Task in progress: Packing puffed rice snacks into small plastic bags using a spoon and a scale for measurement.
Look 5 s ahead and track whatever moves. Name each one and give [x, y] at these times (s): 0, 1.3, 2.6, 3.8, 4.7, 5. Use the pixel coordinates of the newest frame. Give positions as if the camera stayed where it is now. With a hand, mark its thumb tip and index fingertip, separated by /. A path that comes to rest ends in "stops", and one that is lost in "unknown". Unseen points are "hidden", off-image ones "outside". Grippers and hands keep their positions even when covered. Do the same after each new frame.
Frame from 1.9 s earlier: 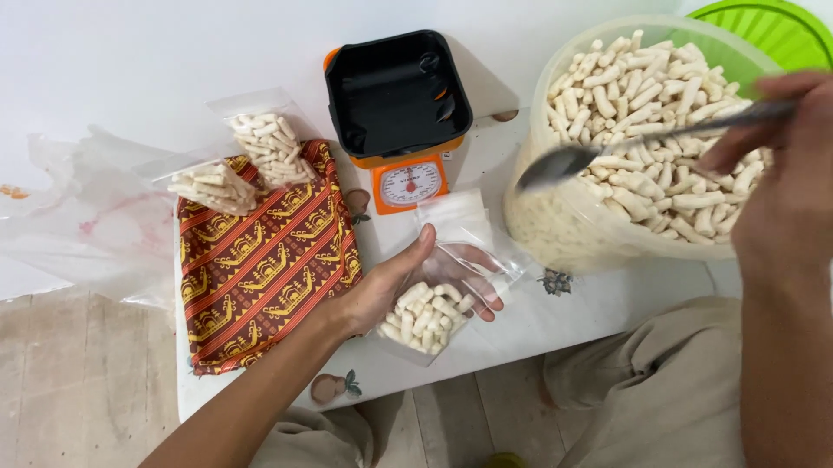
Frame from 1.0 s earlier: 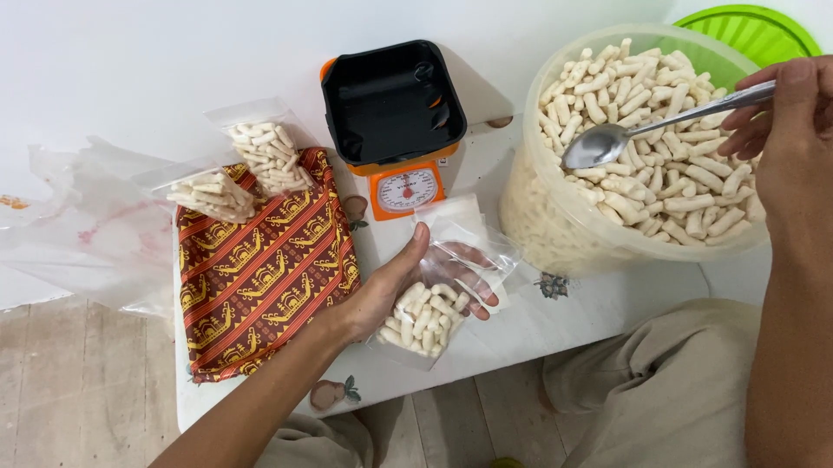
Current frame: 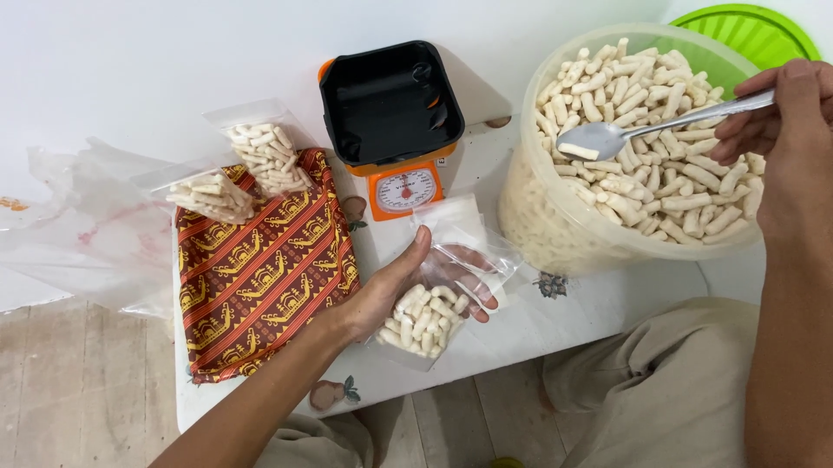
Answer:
metal spoon: [657, 126] [512, 269] [516, 256] [520, 250] [517, 261] [516, 262]
left hand: [423, 231]/[488, 269] [441, 246]/[491, 279] [450, 249]/[498, 292] [441, 246]/[499, 283] [441, 248]/[502, 287] [439, 248]/[493, 276]
right hand: [801, 67]/[752, 84] [575, 235]/[561, 248] [586, 221]/[570, 228] [622, 203]/[589, 216] [600, 214]/[576, 230] [593, 214]/[575, 231]

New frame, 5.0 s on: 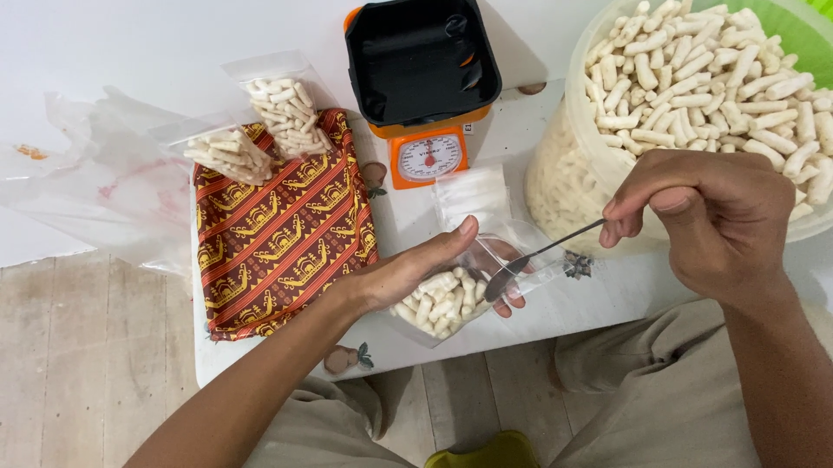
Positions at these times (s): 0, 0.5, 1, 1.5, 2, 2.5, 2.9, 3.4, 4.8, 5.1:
metal spoon: [552, 246] [561, 232] [548, 232] [672, 117] [718, 91] [721, 91] [714, 85] [714, 90] [586, 227] [592, 219]
left hand: [467, 226]/[520, 258] [467, 219]/[528, 261] [463, 217]/[523, 263] [454, 203]/[517, 245] [452, 199]/[520, 243] [453, 199]/[521, 245] [457, 203]/[520, 245] [457, 205]/[518, 244] [469, 224]/[509, 248] [481, 232]/[524, 274]
right hand: [649, 196]/[622, 214] [709, 184]/[654, 200] [683, 201]/[638, 214] outside/[826, 76] [827, 47]/[766, 67] outside/[799, 59] outside/[790, 62] outside/[798, 60] [666, 188]/[626, 205] [689, 172]/[636, 195]

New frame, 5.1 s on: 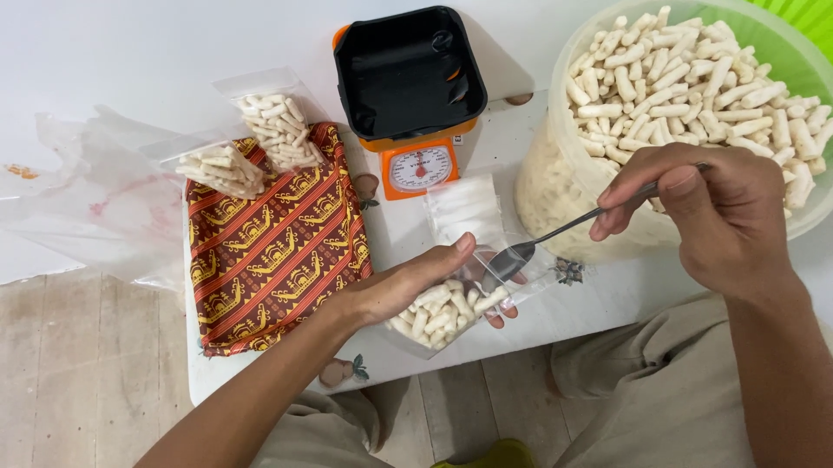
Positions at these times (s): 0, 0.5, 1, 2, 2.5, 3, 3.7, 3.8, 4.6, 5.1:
metal spoon: [575, 222] [587, 209] [556, 228] [572, 236] [566, 234] [540, 239] [547, 227] [544, 235] [559, 218] [595, 188]
small clear plastic bag of puffed snacks: [457, 298] [456, 291] [455, 283] [458, 285] [455, 282] stops
left hand: [468, 237]/[514, 278] [458, 230]/[509, 269] [447, 219]/[508, 242] [454, 225]/[508, 247] [451, 223]/[510, 245] [449, 222]/[515, 252] [449, 218]/[518, 260] [451, 220]/[516, 251] [448, 216]/[518, 252] [443, 215]/[513, 259]
right hand: [665, 175]/[617, 198] [687, 159]/[635, 181] [614, 197]/[590, 214] [681, 210]/[645, 224] [673, 208]/[639, 221] [633, 213]/[606, 230] [674, 213]/[625, 220] [648, 207]/[619, 227] [696, 182]/[644, 204] [732, 148]/[677, 163]

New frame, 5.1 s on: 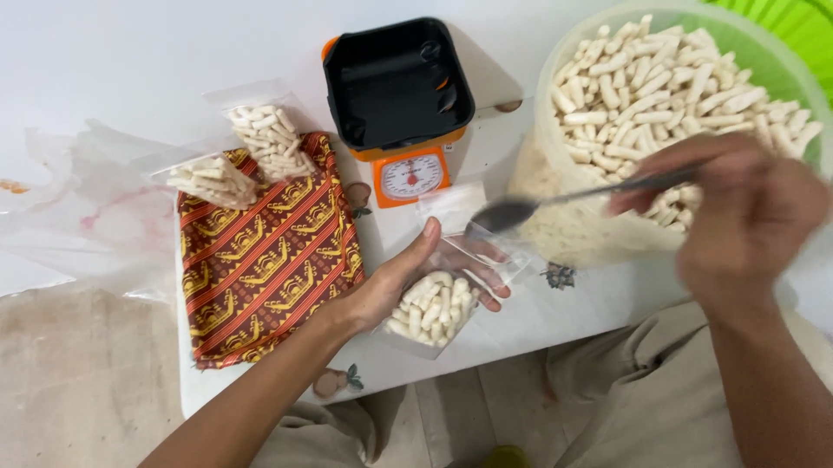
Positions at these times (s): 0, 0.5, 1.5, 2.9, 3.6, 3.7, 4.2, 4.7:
metal spoon: [579, 195] [692, 68] [740, 95] [724, 108] [714, 106] [705, 109] [705, 114] [682, 137]
left hand: [433, 222]/[503, 264] [433, 219]/[503, 255] [431, 219]/[502, 255] [441, 226]/[506, 260] [443, 225]/[505, 259] [443, 224]/[505, 258] [451, 228]/[507, 262] [453, 232]/[504, 268]
right hand: [705, 155]/[655, 170] [821, 58]/[774, 48] outside/[809, 70] outside/[785, 79] outside/[789, 74] outside/[779, 77] outside/[771, 80] [832, 70]/[758, 100]

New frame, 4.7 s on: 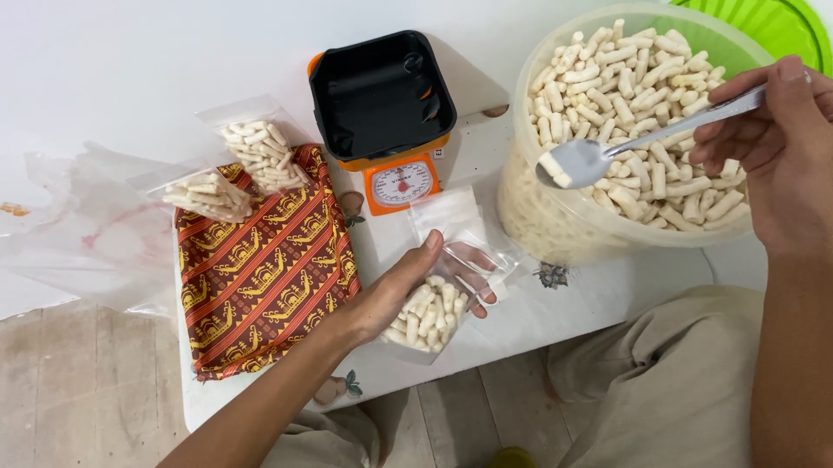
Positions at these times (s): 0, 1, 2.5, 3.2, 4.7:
metal spoon: [657, 135] [560, 220] [523, 275] [518, 275] [543, 236]
small clear plastic bag of puffed snacks: [440, 296] [442, 302] [441, 319] [450, 326] [440, 300]
left hand: [436, 236]/[490, 269] [439, 238]/[488, 281] [450, 260]/[501, 305] [460, 269]/[510, 312] [443, 243]/[497, 280]
right hand: [794, 65]/[727, 96] [627, 173]/[594, 196] [590, 228]/[570, 248] [572, 225]/[554, 247] [656, 200]/[615, 211]

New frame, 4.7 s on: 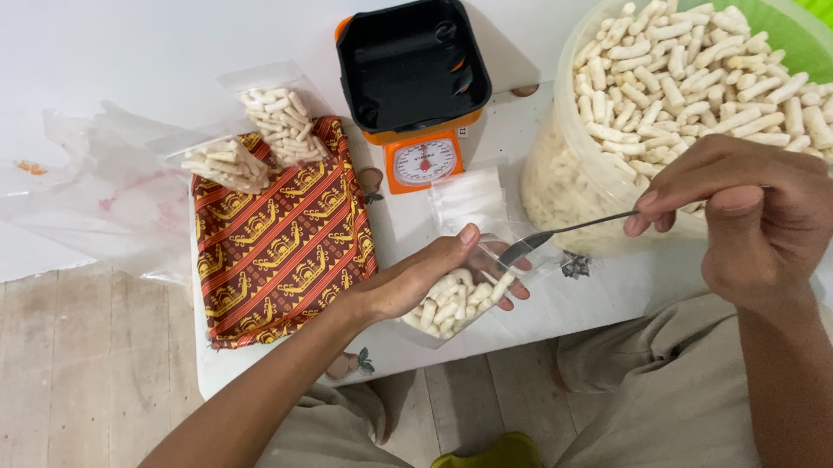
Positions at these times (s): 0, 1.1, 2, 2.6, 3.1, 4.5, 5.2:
metal spoon: [579, 226] [576, 237] [553, 235] [541, 250] [534, 250] outside [726, 63]
small clear plastic bag of puffed snacks: [463, 289] [463, 281] [460, 277] [459, 279] [458, 280] [411, 246] [433, 241]
left hand: [472, 229]/[522, 269] [462, 221]/[512, 253] [456, 213]/[514, 246] [461, 220]/[520, 254] [463, 218]/[519, 252] [363, 179]/[454, 197] [395, 175]/[474, 202]
right hand: [715, 193]/[662, 202] [696, 212]/[641, 229] [657, 194]/[619, 209] [626, 212]/[598, 225] [618, 217]/[594, 231] outside outside/[799, 16]

